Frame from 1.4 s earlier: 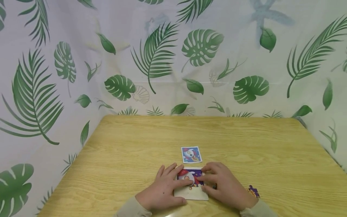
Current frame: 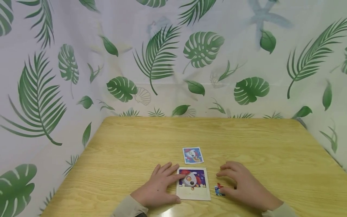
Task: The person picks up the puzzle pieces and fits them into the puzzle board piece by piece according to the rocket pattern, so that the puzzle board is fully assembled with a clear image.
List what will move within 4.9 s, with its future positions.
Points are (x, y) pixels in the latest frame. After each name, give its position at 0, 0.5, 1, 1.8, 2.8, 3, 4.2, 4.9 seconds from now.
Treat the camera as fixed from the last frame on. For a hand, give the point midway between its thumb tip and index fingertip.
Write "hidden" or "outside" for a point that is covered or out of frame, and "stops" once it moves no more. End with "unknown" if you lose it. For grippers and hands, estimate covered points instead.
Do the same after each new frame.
blue and red puzzle piece: (219, 190) (219, 190) (219, 190) (215, 186) (183, 191) stops
right hand: (219, 176) (222, 183) (221, 184) (218, 182) (191, 185) stops

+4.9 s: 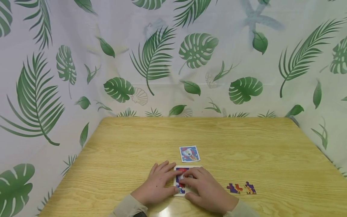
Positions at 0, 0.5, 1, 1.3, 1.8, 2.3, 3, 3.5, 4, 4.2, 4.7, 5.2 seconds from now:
purple and red puzzle piece: (234, 188) (234, 188) (234, 188) (234, 188) (234, 188) (234, 188) (233, 187) (230, 184) (213, 184) (200, 188) (189, 189) (189, 190)
right hand: (186, 181) (186, 182) (198, 174) (212, 171) (234, 175) (235, 181) (234, 180) (231, 178) (216, 179) (205, 181) (196, 182) (195, 184)

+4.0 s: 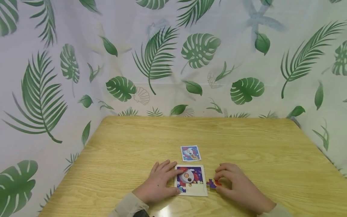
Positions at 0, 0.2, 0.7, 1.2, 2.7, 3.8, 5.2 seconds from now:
purple and red puzzle piece: (214, 184) (201, 187) (190, 188) stops
right hand: (217, 179) (206, 181) (197, 182) (196, 183) (214, 174) (248, 182) unknown

